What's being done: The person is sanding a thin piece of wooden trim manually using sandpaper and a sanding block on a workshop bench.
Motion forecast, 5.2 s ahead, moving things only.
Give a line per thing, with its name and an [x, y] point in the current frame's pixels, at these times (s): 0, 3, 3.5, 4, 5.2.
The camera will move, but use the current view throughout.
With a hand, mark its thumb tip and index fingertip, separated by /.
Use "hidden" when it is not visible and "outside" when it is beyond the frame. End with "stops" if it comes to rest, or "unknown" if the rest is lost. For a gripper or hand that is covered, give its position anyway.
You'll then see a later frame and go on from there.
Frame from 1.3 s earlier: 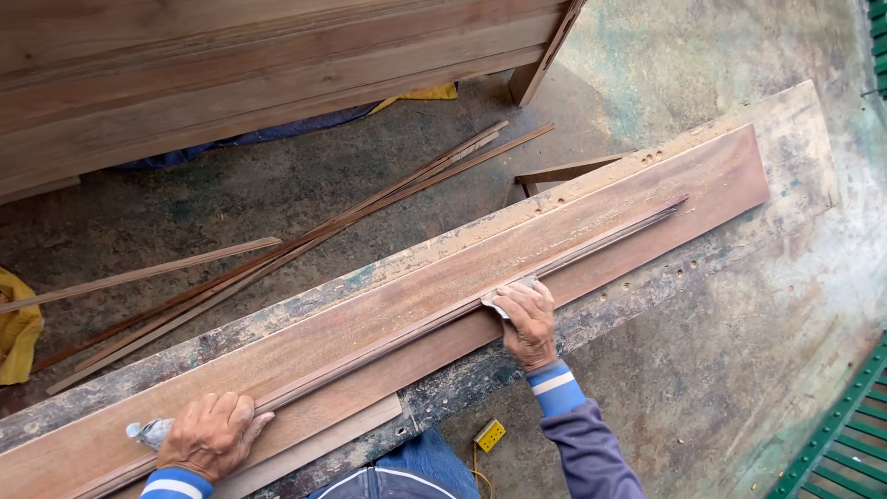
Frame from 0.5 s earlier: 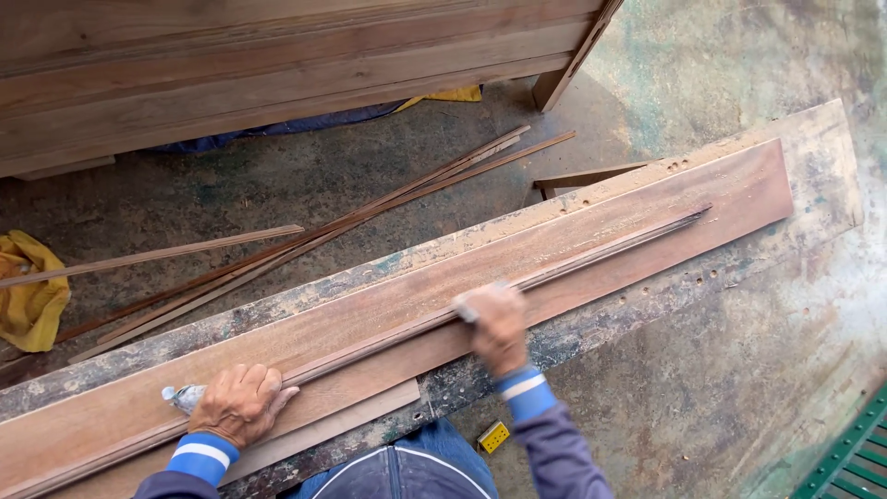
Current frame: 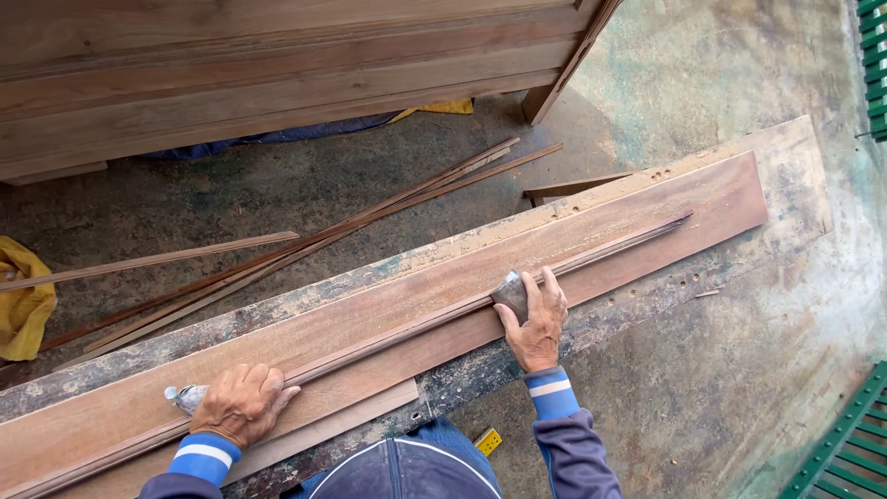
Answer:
long thin wooden trim strip: [367, 347] [527, 293] [524, 290] [446, 329] [327, 389]
folded grey sandpaper sheet: [513, 294] [679, 224] [680, 224] [597, 253] [461, 319]
rolled grey sandpaper block: [188, 398] hidden hidden [195, 417] [187, 439]
right hand: [499, 306]/[527, 274] [649, 225]/[655, 210] [653, 228]/[662, 214] [567, 277]/[577, 248] [430, 362]/[435, 322]

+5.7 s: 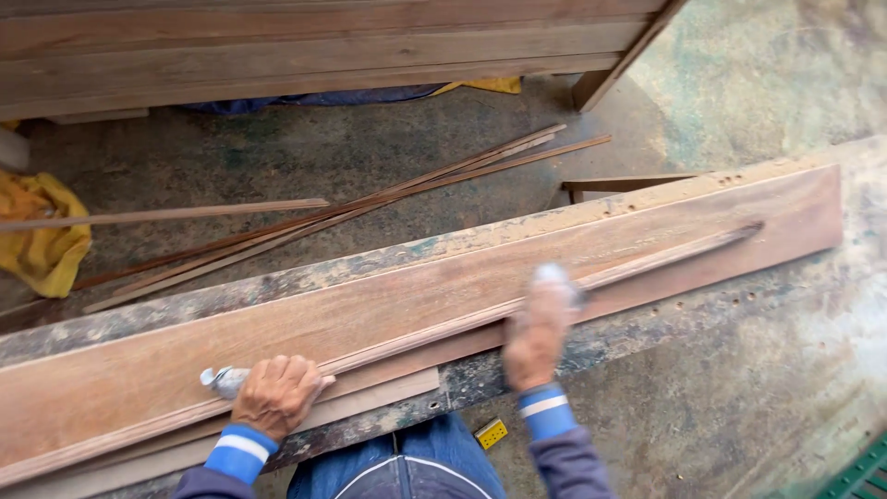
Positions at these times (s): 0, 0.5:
long thin wooden trim strip: [388, 347] [444, 326]
folded grey sandpaper sheet: [554, 287] [640, 261]
right hand: [522, 312]/[538, 280] [604, 272]/[623, 246]

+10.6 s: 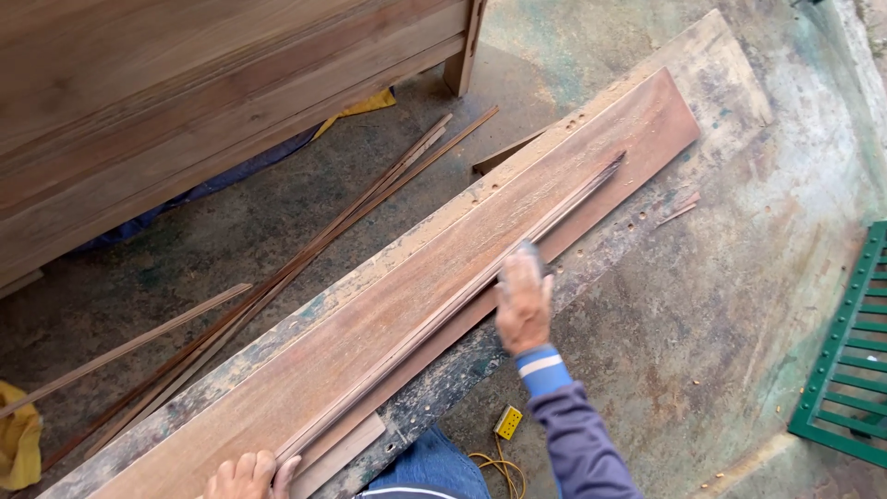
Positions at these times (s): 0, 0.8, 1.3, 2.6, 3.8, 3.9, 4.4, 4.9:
long thin wooden trim strip: [395, 356] [324, 422] [304, 441] [309, 437] [339, 432] [343, 429] [336, 441] [329, 436]
folded grey sandpaper sheet: [523, 263] [371, 368] [342, 390] [451, 315] [428, 327] [426, 328] [413, 348] [396, 359]
left hand: [295, 462]/[271, 459] [303, 453]/[275, 459] [300, 456]/[275, 464] [297, 467]/[272, 470] [304, 475]/[273, 484] stops
right hand: [502, 281]/[510, 253] [361, 408]/[353, 370] [354, 424]/[325, 395] [428, 339]/[432, 310] [445, 356]/[430, 354] [447, 355]/[426, 352] [437, 376]/[420, 374] [417, 397]/[400, 394]

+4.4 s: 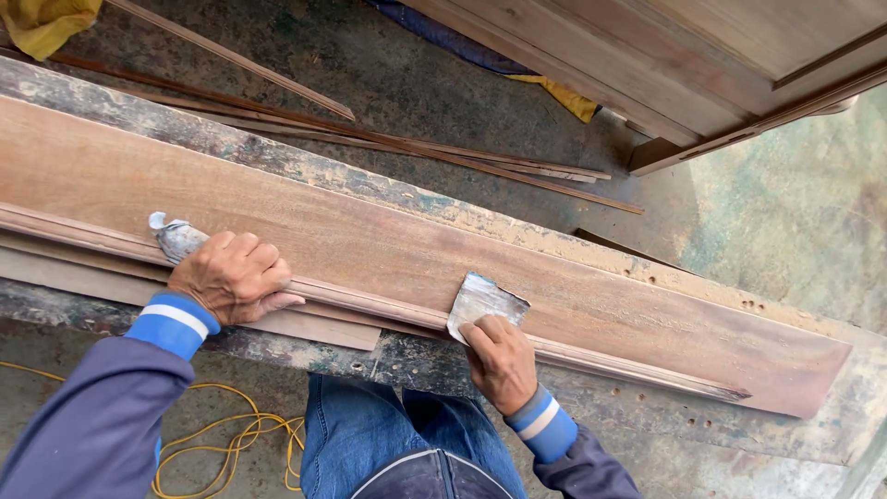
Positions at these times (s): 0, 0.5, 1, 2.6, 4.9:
long thin wooden trim strip: [353, 301] [351, 291] [353, 285] [144, 232] [496, 293]
folded grey sandpaper sheet: [484, 305] [461, 297] [473, 286] [355, 254] [669, 311]
rolled grey sandpaper block: [179, 240] [178, 233] [180, 241] outside hidden
left hand: [300, 299]/[270, 277] [300, 293]/[270, 271] [300, 289]/[277, 269] [65, 232]/[54, 197] unknown
right hand: [476, 347]/[469, 331] [443, 342]/[436, 325] [461, 332]/[450, 302] [311, 266]/[334, 237] [622, 309]/[636, 290]

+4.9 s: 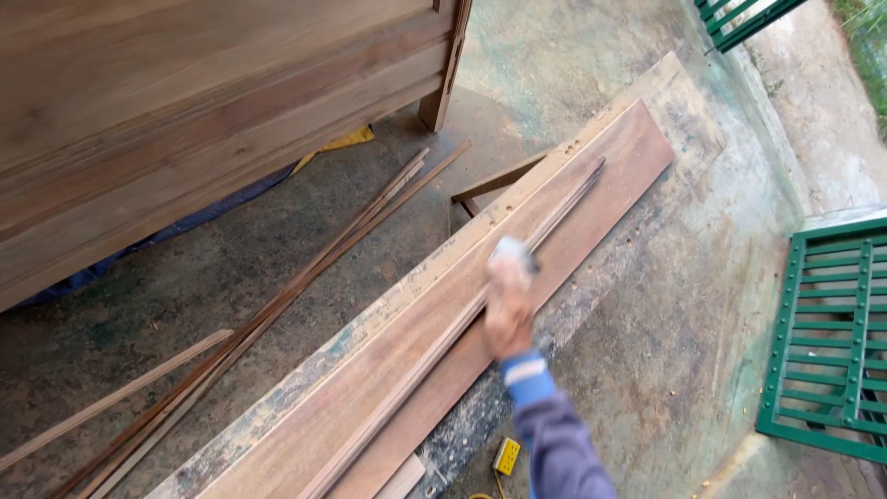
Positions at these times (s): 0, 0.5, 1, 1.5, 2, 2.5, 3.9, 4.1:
long thin wooden trim strip: [423, 367] [449, 363] [351, 477] outside outside outside outside outside
folded grey sandpaper sheet: [511, 261] [597, 197] [472, 312] outside outside outside [301, 483] [369, 410]
right hand: [490, 289]/[485, 269] [574, 214]/[575, 200] [455, 352]/[446, 325] outside outside outside outside/[288, 487] [385, 457]/[346, 436]

